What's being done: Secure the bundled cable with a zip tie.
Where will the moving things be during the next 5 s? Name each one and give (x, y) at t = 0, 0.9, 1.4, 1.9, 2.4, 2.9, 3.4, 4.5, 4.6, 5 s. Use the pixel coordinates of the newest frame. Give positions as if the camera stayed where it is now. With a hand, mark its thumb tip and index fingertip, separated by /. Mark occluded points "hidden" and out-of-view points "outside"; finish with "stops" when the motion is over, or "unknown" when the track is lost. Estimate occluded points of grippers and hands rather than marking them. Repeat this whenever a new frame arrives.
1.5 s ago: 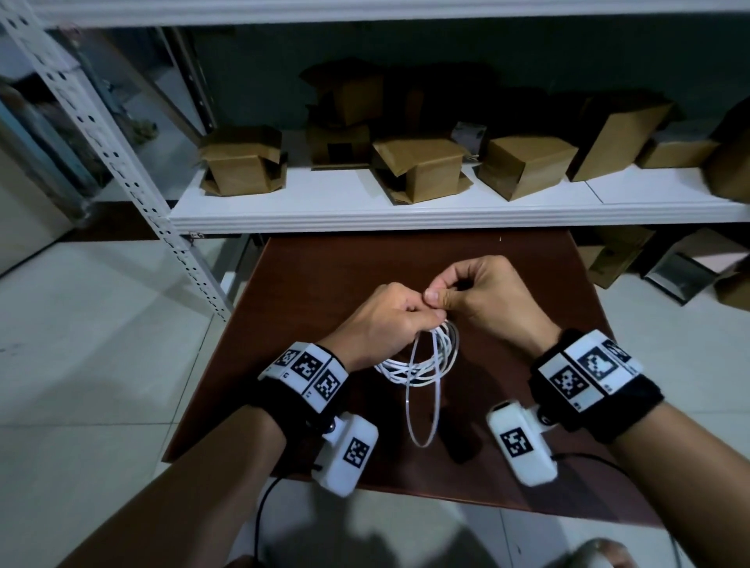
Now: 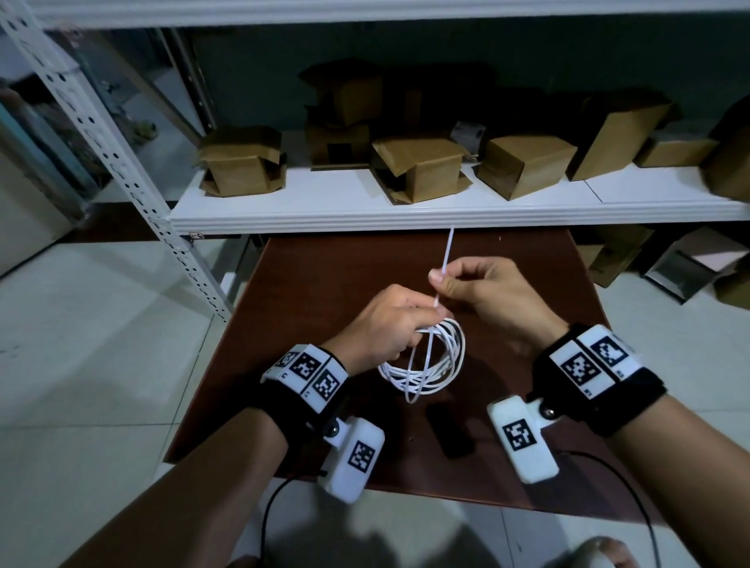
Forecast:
coiled white cable: (424, 357) (433, 368) (425, 359) (431, 392) (436, 358) (434, 369) (452, 377) (438, 365) (432, 361) (425, 346)
long white zip tie: (437, 299) (444, 294) (433, 277) (504, 228) (421, 258) (470, 182) (504, 184) (470, 230) (470, 220) (424, 261)
left hand: (443, 311)/(430, 334) (446, 311)/(458, 337) (440, 305)/(417, 337) (456, 340)/(447, 365) (443, 299)/(446, 328) (445, 309)/(447, 332) (458, 321)/(460, 344) (458, 323)/(456, 335) (452, 322)/(447, 329) (438, 299)/(428, 305)
right hand: (432, 275)/(437, 282) (452, 254)/(452, 269) (424, 279)/(431, 296) (488, 228)/(491, 244) (434, 270)/(438, 298) (438, 269)/(447, 277) (466, 262)/(477, 263) (454, 250)/(460, 258) (452, 252)/(456, 260) (433, 270)/(434, 293)

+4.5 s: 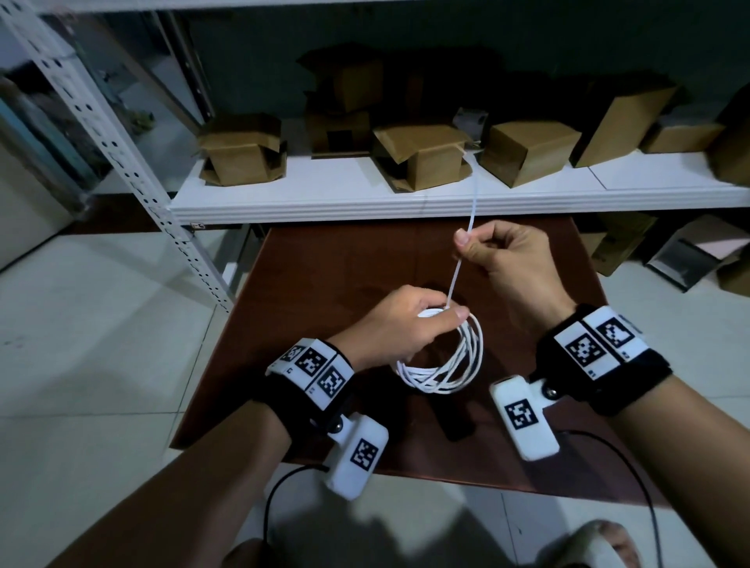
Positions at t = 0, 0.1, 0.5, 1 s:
coiled white cable: (441, 351) (435, 348) (427, 333) (430, 350)
long white zip tie: (472, 217) (473, 206) (426, 248) (395, 268)
left hand: (461, 309)/(458, 322) (455, 309)/(449, 316) (440, 286)/(431, 292) (410, 282)/(399, 286)
right hand: (456, 237)/(462, 245) (454, 239)/(459, 246) (436, 257)/(437, 280) (427, 326)/(443, 336)

